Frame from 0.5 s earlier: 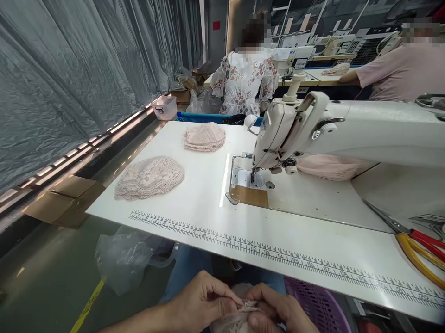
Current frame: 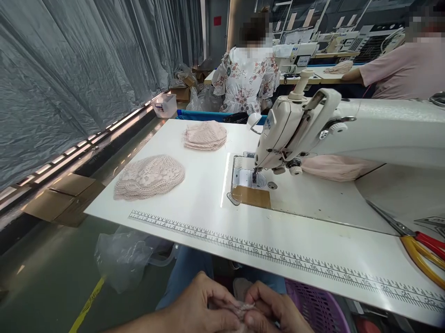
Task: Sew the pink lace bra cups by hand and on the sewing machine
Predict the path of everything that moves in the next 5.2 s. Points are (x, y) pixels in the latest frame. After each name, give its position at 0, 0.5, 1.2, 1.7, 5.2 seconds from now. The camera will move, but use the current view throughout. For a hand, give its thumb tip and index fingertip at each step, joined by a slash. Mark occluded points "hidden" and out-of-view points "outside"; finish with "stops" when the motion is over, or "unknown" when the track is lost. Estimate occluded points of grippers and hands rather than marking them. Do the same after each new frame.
stack of pink lace bra cup pieces: (240, 316) (237, 321) (230, 325) outside outside
left hand: (240, 330)/(241, 321) (233, 330)/(242, 315) (226, 328)/(231, 327) outside outside

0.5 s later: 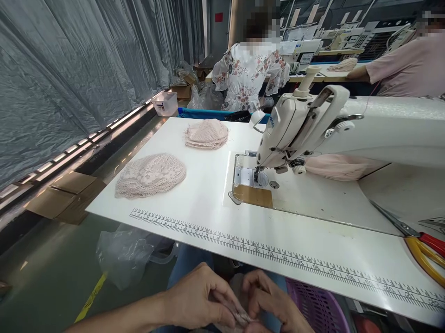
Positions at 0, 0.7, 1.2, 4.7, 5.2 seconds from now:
stack of pink lace bra cup pieces: (238, 320) (231, 323) outside outside outside
left hand: (235, 328)/(244, 314) (227, 327)/(232, 326) outside outside outside

